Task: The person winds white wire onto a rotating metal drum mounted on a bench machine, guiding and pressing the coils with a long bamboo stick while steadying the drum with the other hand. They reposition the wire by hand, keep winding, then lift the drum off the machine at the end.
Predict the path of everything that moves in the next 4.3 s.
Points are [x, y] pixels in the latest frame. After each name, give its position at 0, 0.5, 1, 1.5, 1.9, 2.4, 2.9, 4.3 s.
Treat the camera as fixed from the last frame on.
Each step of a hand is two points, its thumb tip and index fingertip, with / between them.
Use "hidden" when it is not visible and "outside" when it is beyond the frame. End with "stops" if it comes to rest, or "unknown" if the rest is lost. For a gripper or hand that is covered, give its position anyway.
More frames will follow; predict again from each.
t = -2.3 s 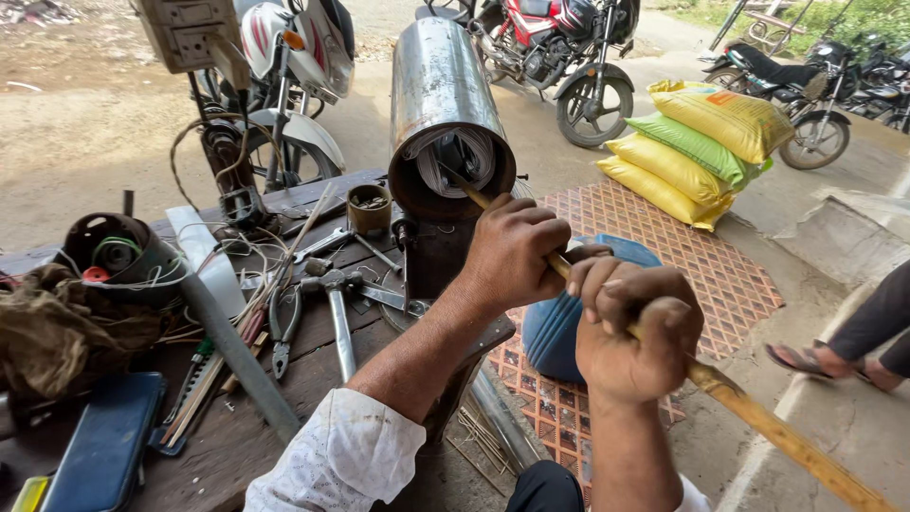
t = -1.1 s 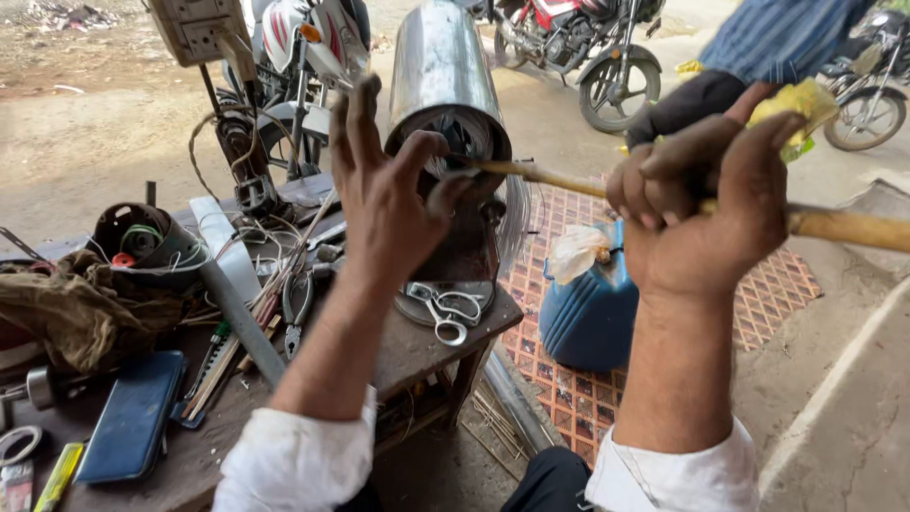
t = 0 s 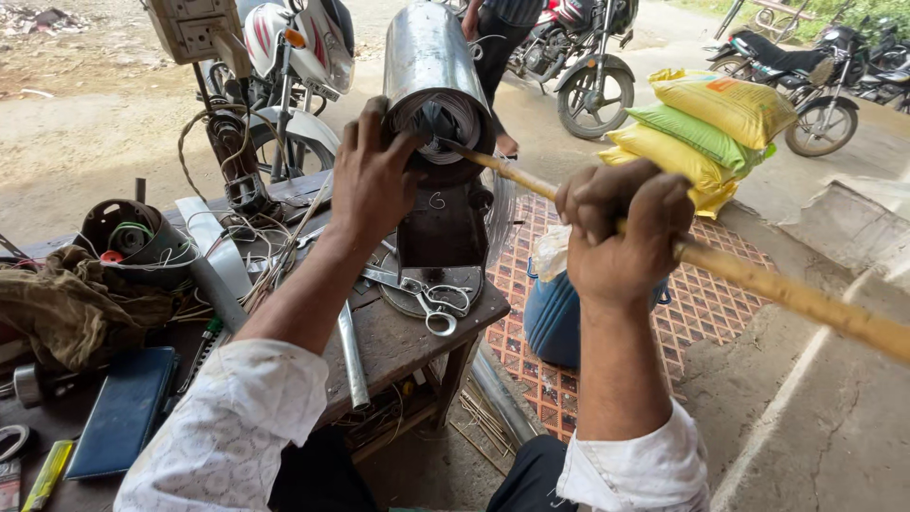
long bamboo stick: [682, 249] [600, 310] [547, 295] [578, 292] [544, 326] [539, 292] [569, 310] [529, 310]
left hand: [419, 180]/[422, 136] [528, 246]/[537, 205] [530, 240]/[510, 220] [537, 196]/[509, 203] [529, 233]/[496, 231] [532, 192]/[503, 217] [533, 240]/[521, 213] [510, 229]/[498, 223]
right hand: [685, 180]/[598, 205] [626, 271]/[545, 273] [548, 265]/[501, 264] [535, 215]/[495, 238] [494, 301]/[477, 295] [503, 254]/[485, 277] [540, 262]/[505, 267] [485, 252]/[473, 264]

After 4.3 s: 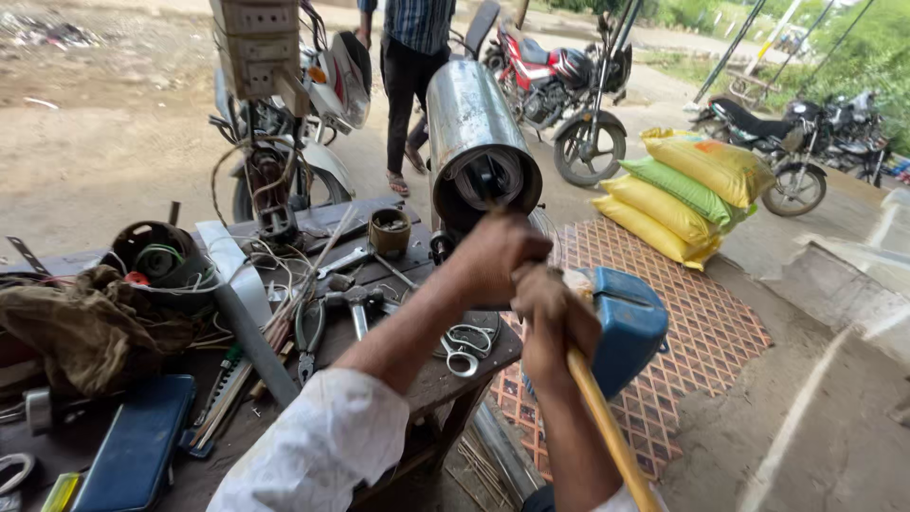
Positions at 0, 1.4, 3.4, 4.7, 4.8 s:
long bamboo stick: [572, 356] [727, 402] [699, 332] [624, 148] [617, 144]
left hand: [545, 275]/[533, 267] [580, 309]/[592, 271] [441, 145]/[432, 142] [532, 164]/[528, 158] [532, 161]/[530, 156]
right hand: [549, 300]/[525, 308] [787, 399]/[691, 385] [808, 343]/[701, 320] [720, 86]/[657, 151] [706, 78]/[649, 148]

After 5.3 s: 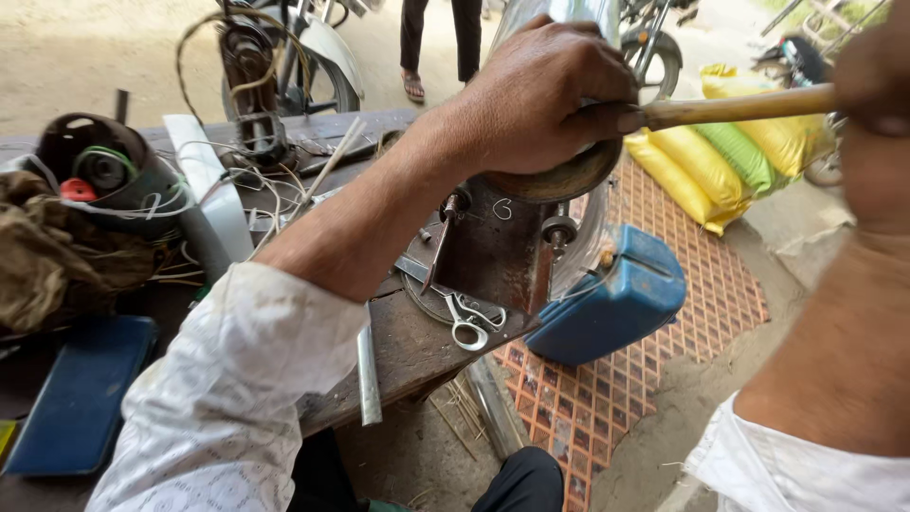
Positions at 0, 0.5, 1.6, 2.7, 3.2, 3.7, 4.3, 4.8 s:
long bamboo stick: [796, 101] outside [787, 321] [604, 412] [792, 463] outside outside outside
metal drum with white wire windings: [555, 85] [555, 85] [555, 85] [555, 85] [555, 85] [555, 85] [616, 113] [605, 115]
rusty swivel cradle stand: [495, 249] [495, 249] [495, 249] [495, 249] [495, 249] [494, 248] [517, 198] [514, 199]
left hand: [637, 124]/[627, 113] [564, 38]/outside [521, 239]/[520, 209] [510, 250]/[521, 215] [492, 229]/[482, 184] [453, 267]/[443, 230] [404, 81]/[390, 64] [803, 222]/[828, 93]
right hand: outside/[866, 126] outside [898, 273]/[731, 252] [696, 400]/[589, 357] outside outside outside/[736, 505] outside

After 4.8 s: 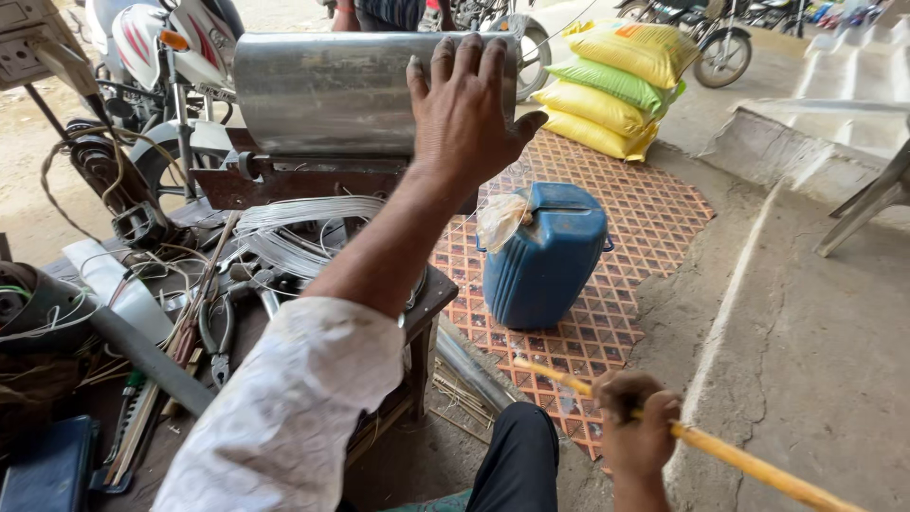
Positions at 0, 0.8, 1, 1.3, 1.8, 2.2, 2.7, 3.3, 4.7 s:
long bamboo stick: [675, 430] [621, 431] [591, 414] [519, 417] [501, 432] [515, 434] [522, 439] [532, 440] [513, 468]
metal drum with white wire windings: [373, 94] [389, 134] [362, 157] [361, 159] [361, 159] [361, 159] [361, 159] [361, 159] [321, 148]
rusty swivel cradle stand: [334, 185] [382, 268] [356, 279] [401, 274] [401, 274] [401, 274] [401, 274] [401, 274] [407, 262]
left hand: [547, 111]/[500, 13] [400, 195]/[410, 114] [329, 211]/[328, 141] [324, 221]/[290, 154] [362, 212]/[342, 155] [397, 308]/[400, 277] [369, 326]/[376, 310] [401, 262]/[381, 182] [358, 257]/[335, 182]
right hand: [672, 399]/[611, 393] [592, 400]/[548, 412] [562, 387]/[522, 407] [493, 396]/[464, 426] [477, 410]/[453, 441] [482, 413]/[460, 447] [494, 415]/[471, 447] [501, 414]/[477, 445] [478, 443]/[458, 473]

